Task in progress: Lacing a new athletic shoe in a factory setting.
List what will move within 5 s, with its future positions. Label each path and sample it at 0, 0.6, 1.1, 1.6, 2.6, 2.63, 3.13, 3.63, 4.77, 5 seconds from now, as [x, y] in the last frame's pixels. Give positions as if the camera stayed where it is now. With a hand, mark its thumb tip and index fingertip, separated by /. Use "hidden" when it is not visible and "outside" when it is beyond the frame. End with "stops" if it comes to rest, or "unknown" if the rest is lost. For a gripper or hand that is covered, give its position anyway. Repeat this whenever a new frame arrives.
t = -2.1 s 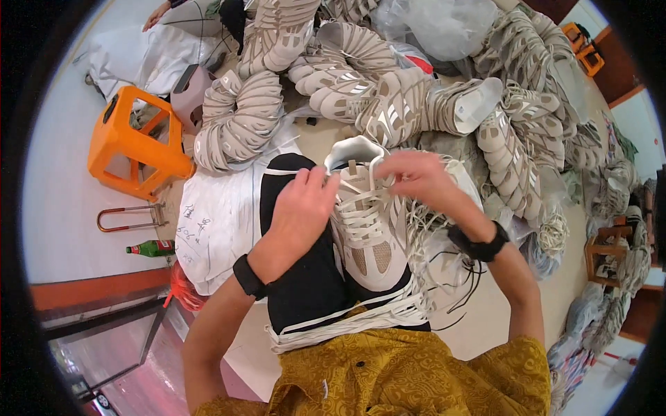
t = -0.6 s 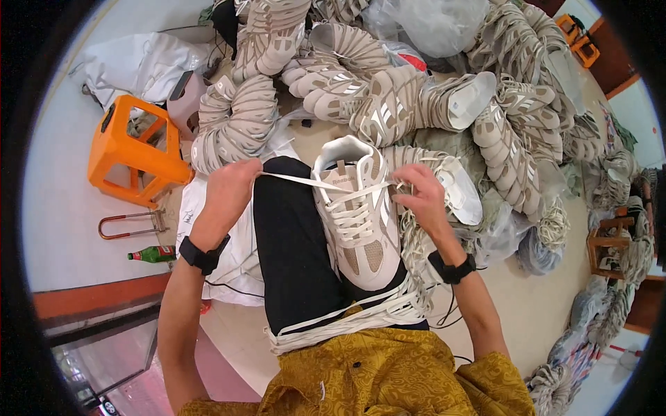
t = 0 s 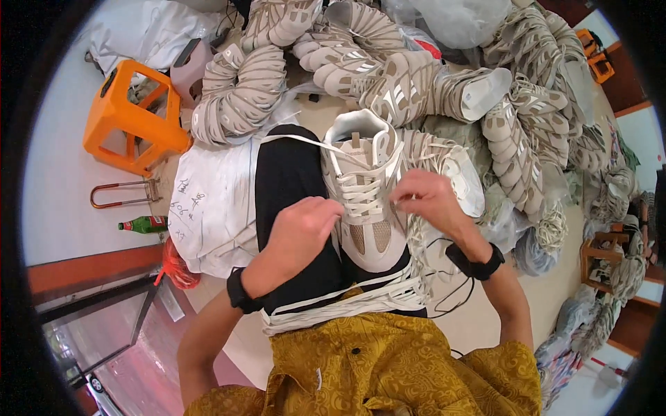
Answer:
left hand: [333, 216]/[337, 210] [348, 222]/[351, 217] [346, 213]/[347, 211] [348, 214]/[355, 204] [340, 209]/[351, 196] [338, 209]/[350, 197] [341, 208]/[349, 197] [341, 213]/[349, 203] [340, 210]/[348, 201] [344, 206]/[349, 198]
right hand: [405, 194]/[400, 185] [382, 203]/[382, 197] [378, 190]/[378, 185] [385, 198]/[383, 190] [383, 199]/[382, 191] [383, 200]/[382, 192] [384, 204]/[385, 195] [377, 206]/[379, 195] [373, 217]/[382, 215] [367, 218]/[377, 213]

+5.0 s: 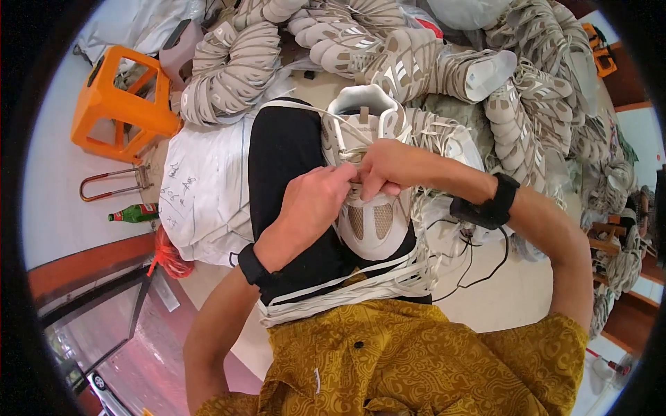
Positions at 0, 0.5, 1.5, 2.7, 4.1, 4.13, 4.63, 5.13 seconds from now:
left hand: [344, 186]/[349, 177] [348, 191]/[352, 181] [364, 192]/[366, 190] [349, 188]/[350, 183] [343, 194]/[344, 189] [345, 198]/[346, 192] [345, 199]/[350, 197] [342, 182]/[353, 171]
right hand: [370, 198]/[380, 194] [385, 183]/[386, 182] [388, 190]/[391, 182] [387, 186]/[390, 179] [384, 192]/[388, 185] [384, 192]/[388, 185] [386, 188]/[389, 182] [385, 186]/[382, 169]

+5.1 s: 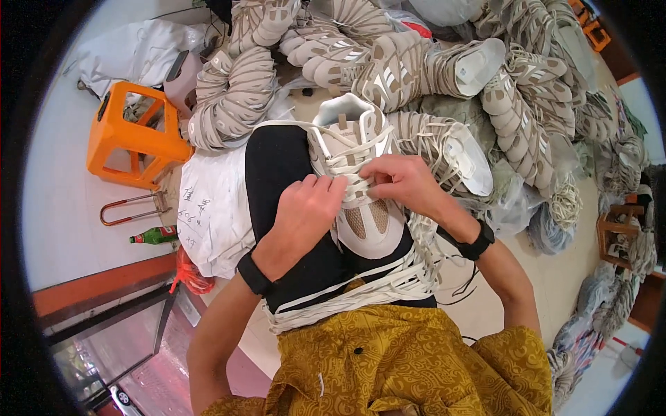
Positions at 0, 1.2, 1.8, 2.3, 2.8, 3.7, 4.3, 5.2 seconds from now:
cream flat shoelace: [352, 168] [354, 175] [353, 170] [353, 169] [344, 169] [352, 169] [352, 178] [341, 183]
left hand: [333, 193]/[342, 182] [332, 141]/[332, 137] [286, 160]/[284, 158] [265, 147]/[265, 146] [118, 155]/[124, 145] [289, 140]/[294, 131] [319, 159]/[317, 159] [319, 172]/[313, 175]
right hand: [376, 192]/[372, 177] [364, 150]/[361, 143] [393, 126]/[392, 126] [428, 105]/[424, 105] [540, 67]/[528, 56] [374, 127]/[367, 126] [355, 171]/[348, 166] [370, 149]/[372, 154]

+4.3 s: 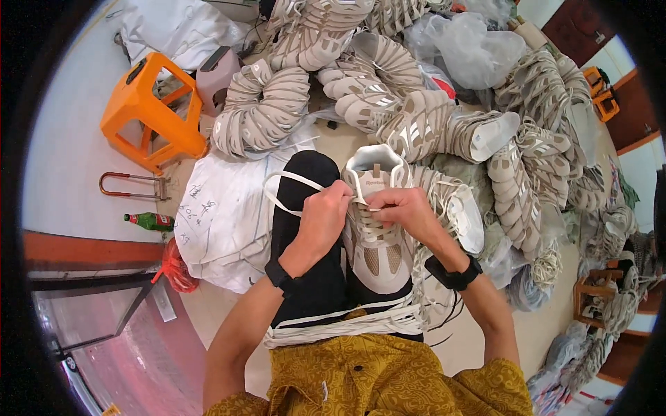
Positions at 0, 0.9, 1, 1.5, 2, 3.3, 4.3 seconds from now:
left hand: [348, 196]/[346, 194] [344, 206]/[337, 208] [349, 204]/[343, 202] [372, 190]/[371, 189] [377, 196]/[380, 193] [344, 197]/[349, 181] [241, 190]/[247, 181]
right hand: [378, 213]/[372, 207] [395, 197]/[395, 201] [393, 203]/[392, 208] [393, 201]/[395, 201] [393, 201]/[395, 194] [491, 157]/[481, 156] [511, 164]/[502, 160]

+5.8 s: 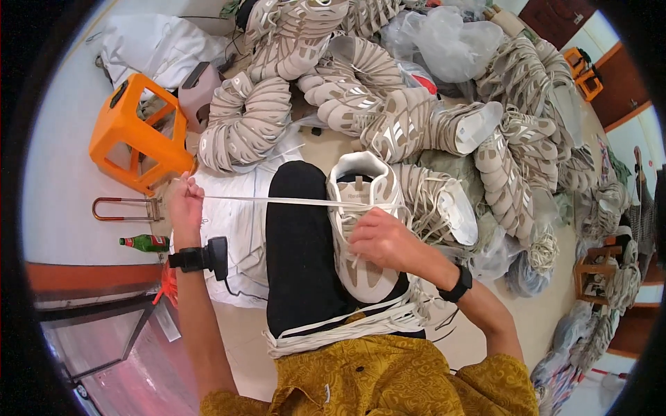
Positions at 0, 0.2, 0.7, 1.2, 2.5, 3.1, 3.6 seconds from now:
cream flat shoelace: [354, 211] [363, 221] [363, 220] [359, 228] [366, 225] stops
left hand: [181, 177]/[185, 168] [171, 164]/[175, 157] [320, 184]/[323, 178] [328, 198]/[329, 197] [361, 192]/[360, 192] [367, 193]/[371, 191] [331, 199]/[325, 204]
right hand: [366, 255]/[364, 254] [443, 195]/[439, 191] [445, 177]/[435, 172] [360, 217]/[360, 211] [378, 197]/[383, 196] [383, 197]/[383, 195] [384, 202]/[383, 196]

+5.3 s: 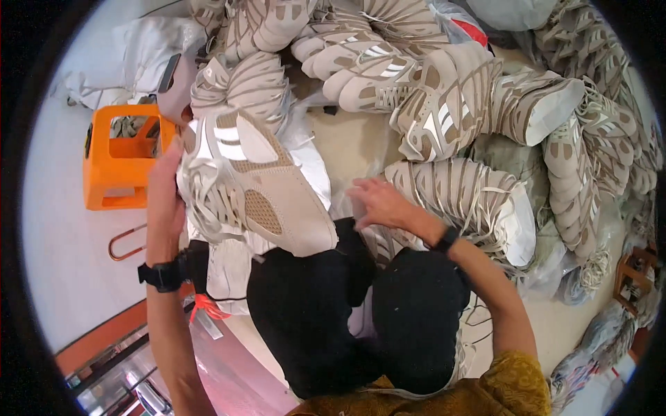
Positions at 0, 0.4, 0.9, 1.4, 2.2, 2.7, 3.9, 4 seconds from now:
stack of laced beige sneaker uppers: [253, 185] [262, 167] [214, 127] hidden hidden hidden hidden hidden
cream flat shoelace: [213, 198] [226, 185] [198, 130] hidden hidden hidden hidden hidden
unlaced beige sneaker upper: [387, 241] [399, 217] [500, 359] [406, 321] [395, 309] [391, 298] stops
cream flat shoelace: hidden hidden hidden hidden hidden [450, 404] [444, 301] [442, 301]
left hand: [174, 139]/[194, 134] [178, 140]/[194, 135] [135, 135]/[151, 119] [370, 301]/[357, 264] [370, 338]/[383, 331] outside/[389, 415] [182, 300]/[186, 305] [179, 299]/[184, 304]
right hand: [363, 227]/[356, 195] [392, 181]/[382, 174] [535, 388]/[527, 409] [405, 381]/[395, 384] [418, 375]/[420, 375] [536, 370]/[537, 363] [599, 250]/[598, 248] [594, 251]/[594, 249]

